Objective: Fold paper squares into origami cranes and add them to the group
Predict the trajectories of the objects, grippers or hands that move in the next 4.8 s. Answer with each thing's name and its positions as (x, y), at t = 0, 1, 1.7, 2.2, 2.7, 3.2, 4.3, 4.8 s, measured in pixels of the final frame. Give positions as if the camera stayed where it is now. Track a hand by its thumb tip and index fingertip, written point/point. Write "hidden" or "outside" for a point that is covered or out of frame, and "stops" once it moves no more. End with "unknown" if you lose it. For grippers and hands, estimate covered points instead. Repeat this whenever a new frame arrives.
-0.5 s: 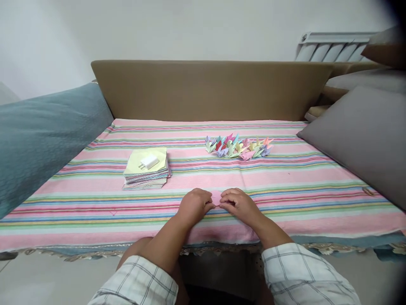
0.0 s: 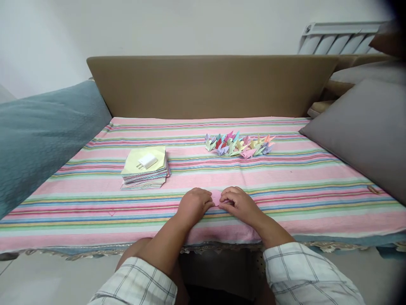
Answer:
left hand: (214, 204)/(213, 204) (213, 203)/(209, 205) (212, 200)/(209, 204) (210, 200)/(208, 203) (209, 202)/(217, 202) (212, 208)/(215, 201) (206, 203)/(219, 196) (212, 202)/(215, 196)
right hand: (220, 204)/(220, 203) (220, 199)/(222, 203) (220, 199)/(223, 203) (225, 199)/(223, 199) (226, 199)/(219, 197) (227, 199)/(218, 196) (229, 199)/(221, 202) (224, 199)/(224, 202)

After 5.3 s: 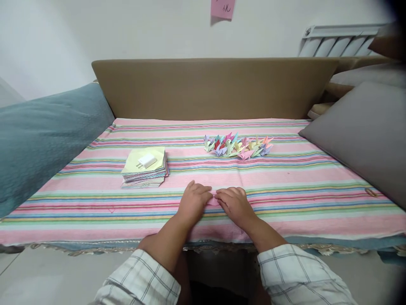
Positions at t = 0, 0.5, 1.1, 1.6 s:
left hand: (207, 198)/(212, 198) (213, 205)/(212, 203) (213, 200)/(211, 202) (212, 201)/(210, 205)

